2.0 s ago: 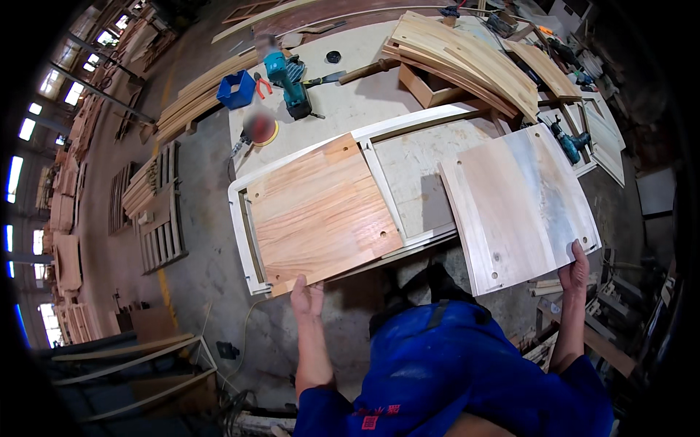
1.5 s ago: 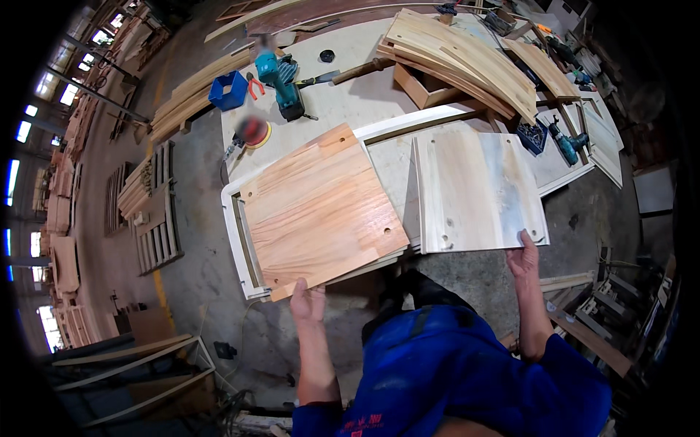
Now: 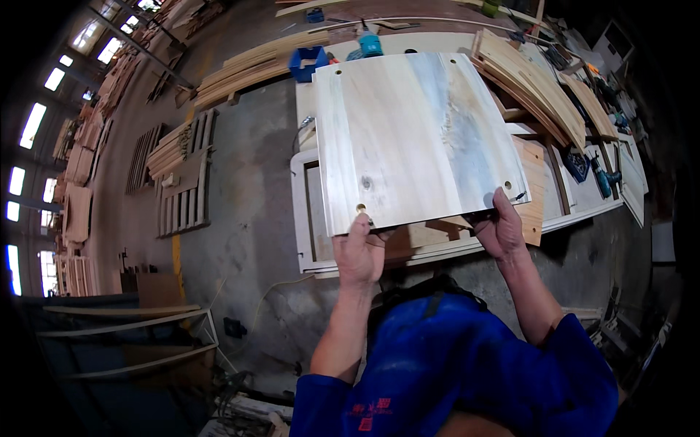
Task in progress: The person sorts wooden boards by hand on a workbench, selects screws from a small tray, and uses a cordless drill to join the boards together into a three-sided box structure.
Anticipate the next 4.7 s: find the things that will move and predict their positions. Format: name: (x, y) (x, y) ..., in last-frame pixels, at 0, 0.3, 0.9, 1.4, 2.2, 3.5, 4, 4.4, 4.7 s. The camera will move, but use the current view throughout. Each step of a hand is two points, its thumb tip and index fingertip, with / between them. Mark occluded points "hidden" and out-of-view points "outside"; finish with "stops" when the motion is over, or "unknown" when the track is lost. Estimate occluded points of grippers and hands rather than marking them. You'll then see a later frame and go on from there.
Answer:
pale wooden board with a broad blue-grey stain: (413, 140) (346, 159) (238, 183) (240, 211) (241, 221) (274, 171) (290, 181) (277, 182) (369, 174)
left hand: (363, 217)/(360, 193) (283, 227)/(282, 202) (274, 289)/(269, 272) (295, 262)/(291, 256) (300, 260)/(294, 257) (309, 252)/(303, 245) (307, 256)/(297, 243) (286, 285)/(278, 260) (317, 254)/(329, 244)
right hand: (506, 191)/(484, 177) (504, 188)/(452, 189) (330, 112)/(332, 119) (231, 90)/(227, 96) (220, 110)/(222, 124) (262, 88)/(257, 103) (257, 104)/(259, 108) (298, 110)/(302, 105) (444, 143)/(436, 137)

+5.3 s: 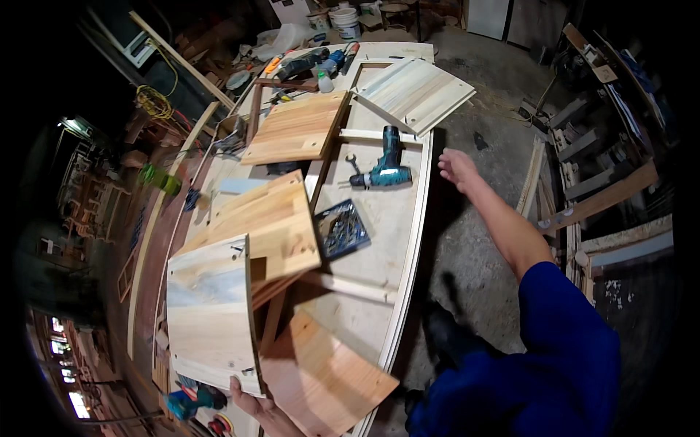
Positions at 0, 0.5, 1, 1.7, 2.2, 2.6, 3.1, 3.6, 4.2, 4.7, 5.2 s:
pale wooden board with a broad blue-grey stain: (211, 315) (218, 290) (226, 279) hidden hidden hidden hidden hidden hidden (195, 347) (203, 299)
pale wooden board with a narrow grey stripe: (416, 94) (415, 93) (414, 66) outside outside outside outside outside outside outside outside
left hand: (230, 378)/(236, 363) (227, 333)/(230, 325) (227, 332)/(230, 328) outside outside outside outside outside outside outside outside
right hand: (446, 148)/(443, 154) (439, 102)/(437, 106) (462, 81)/(453, 80) (227, 398)/(207, 359) outside outside outside outside outside (291, 421)/(292, 409) (258, 289)/(258, 289)

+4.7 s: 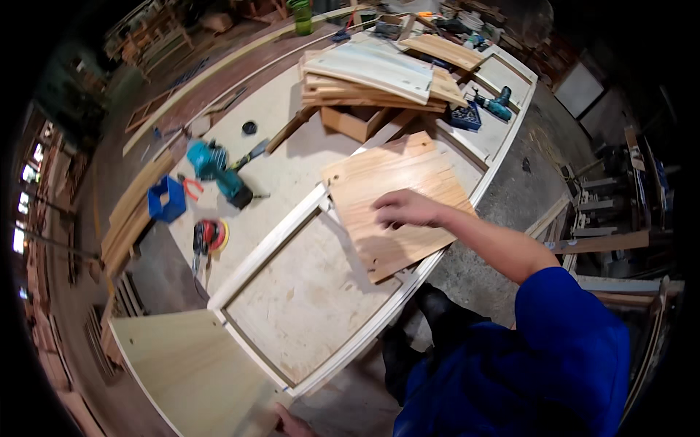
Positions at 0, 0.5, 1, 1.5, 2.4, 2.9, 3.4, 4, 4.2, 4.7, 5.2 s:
pale wooden board with a broad blue-grey stain: (372, 71) (396, 58) (426, 47) (464, 42) (463, 57) (463, 57) hidden hidden hidden hidden hidden
yellowish wooden board with a dark corner knot: (443, 85) (443, 85) (443, 85) (443, 85) (407, 86) (420, 54) (457, 40) (456, 54) stops
long laminated wooden board: hidden hidden hidden (386, 39) (386, 39) (386, 39) (386, 39) (384, 56) (384, 58) (372, 65) (372, 62)
left hand: (277, 405)/(276, 404) (290, 404)/(286, 408) (315, 316)/(304, 311) (429, 161)/(409, 165) (371, 105)/(360, 112) (378, 124)/(365, 130) (348, 114)/(331, 122) (308, 99)/(284, 105) (313, 94)/(295, 100) (304, 107)/(296, 100) (303, 110)/(296, 99)
right hand: (380, 214)/(375, 212) (415, 95)/(404, 100) (455, 87)/(445, 85) (482, 63)/(477, 64) (449, 95)/(438, 104) (470, 58)/(454, 60) (486, 55)/(482, 54) (470, 86)/(471, 95) (439, 96)/(446, 110) (433, 98)/(441, 110) (430, 95)/(440, 103)

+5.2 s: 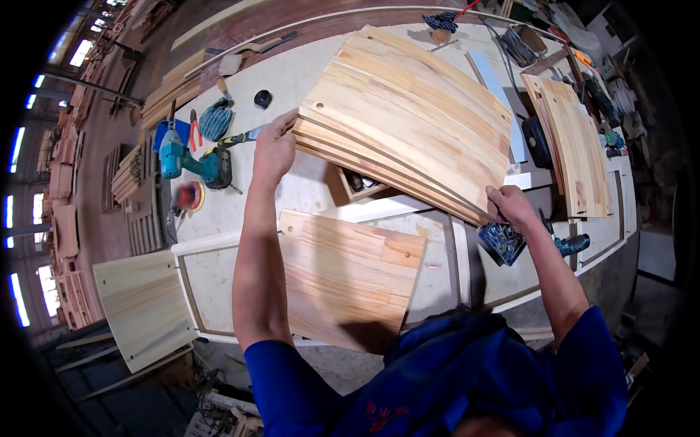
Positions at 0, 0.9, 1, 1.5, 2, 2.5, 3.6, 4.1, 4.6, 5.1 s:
long laminated wooden board: (410, 118) (443, 223) (445, 230) (365, 315) (239, 353) (222, 337) (227, 308) (225, 313) (227, 311) (219, 337)
left hand: (290, 137)/(296, 111) (324, 195)/(319, 180) (348, 211)/(342, 191) (319, 329)/(304, 302) (242, 369)/(231, 352) (231, 336)/(229, 323) (234, 329)/(234, 316) (228, 339)/(228, 325) (225, 347)/(225, 330) (238, 346)/(242, 331)
right hand: (488, 187)/(491, 205) (502, 269)/(500, 251) (500, 279)/(499, 260) (468, 331)/(470, 309) (362, 349)/(363, 339) (311, 337)/(315, 328) (307, 325)/(313, 314) (315, 336)/(321, 321) (325, 313)/(328, 301) (398, 311)/(417, 303)

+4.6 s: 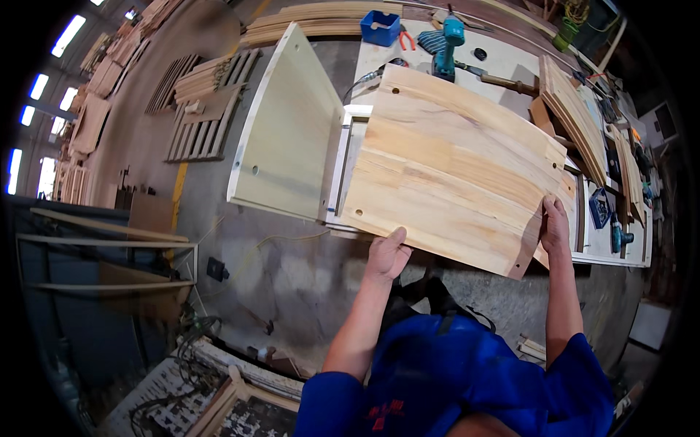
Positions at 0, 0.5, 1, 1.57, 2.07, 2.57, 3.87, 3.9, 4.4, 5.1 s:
small square orange-toned wooden board: (567, 194) (567, 194) (546, 198) (563, 225) (561, 222) (574, 214) stops
pale wooden board with a narrow grey stripe: (288, 133) (288, 133) (288, 133) (288, 133) (288, 133) (288, 133) (288, 133) (281, 143) (280, 152) (281, 156)
long laminated wooden board: (454, 173) (441, 197) (424, 200) (431, 193) (436, 196) (452, 197) (461, 185) (460, 185) (430, 186) (422, 187)
left hand: (401, 230)/(402, 210) (397, 242)/(401, 227) (363, 246)/(369, 234) (369, 243)/(370, 229) (389, 244)/(387, 230) (389, 235)/(388, 214) (325, 223)/(302, 213) (322, 219)/(304, 207) (316, 212)/(309, 203) (317, 213)/(310, 205)
right hand: (546, 197)/(543, 192) (543, 242)/(550, 242) (546, 253)/(540, 249) (573, 280)/(569, 273) (571, 274)/(565, 270) (537, 232)/(561, 201) (536, 193)/(525, 198) (536, 192)/(524, 196) (512, 178)/(507, 186) (508, 177)/(499, 183)

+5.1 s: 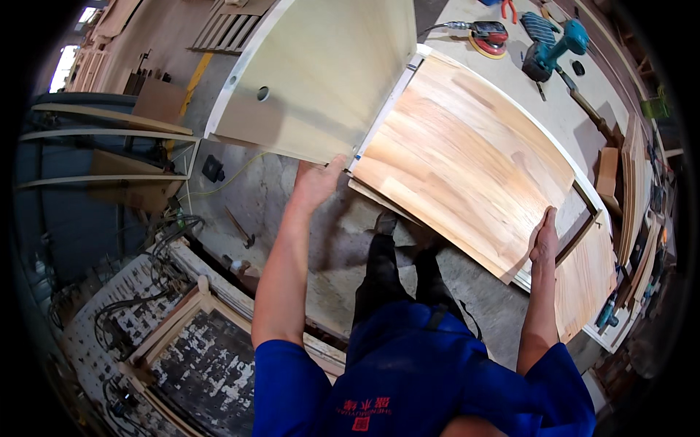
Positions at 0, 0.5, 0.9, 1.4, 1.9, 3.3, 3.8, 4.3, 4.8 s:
pale wooden board with a narrow grey stripe: (323, 76) (326, 89) (389, 98) (397, 107) (384, 119) (358, 73) (287, 63) (289, 65) (342, 52)
long laminated wooden board: (465, 166) (486, 174) (527, 200) (531, 205) (536, 210) (462, 166) (449, 167) (450, 164) (490, 155)
left hand: (344, 157)/(338, 144) (350, 160)/(347, 150) (352, 162)/(350, 136) (348, 173)/(347, 134) (359, 176)/(350, 144) (350, 174)/(343, 164) (326, 193)/(324, 192) (315, 191)/(311, 191) (327, 168)/(317, 173)
right hand: (555, 208)/(541, 205) (566, 213)/(553, 209) (570, 215)/(560, 210) (571, 215)/(560, 211) (563, 213)/(547, 208) (537, 204)/(541, 222) (523, 222)/(533, 223) (521, 223)/(530, 224) (523, 214)/(528, 220)

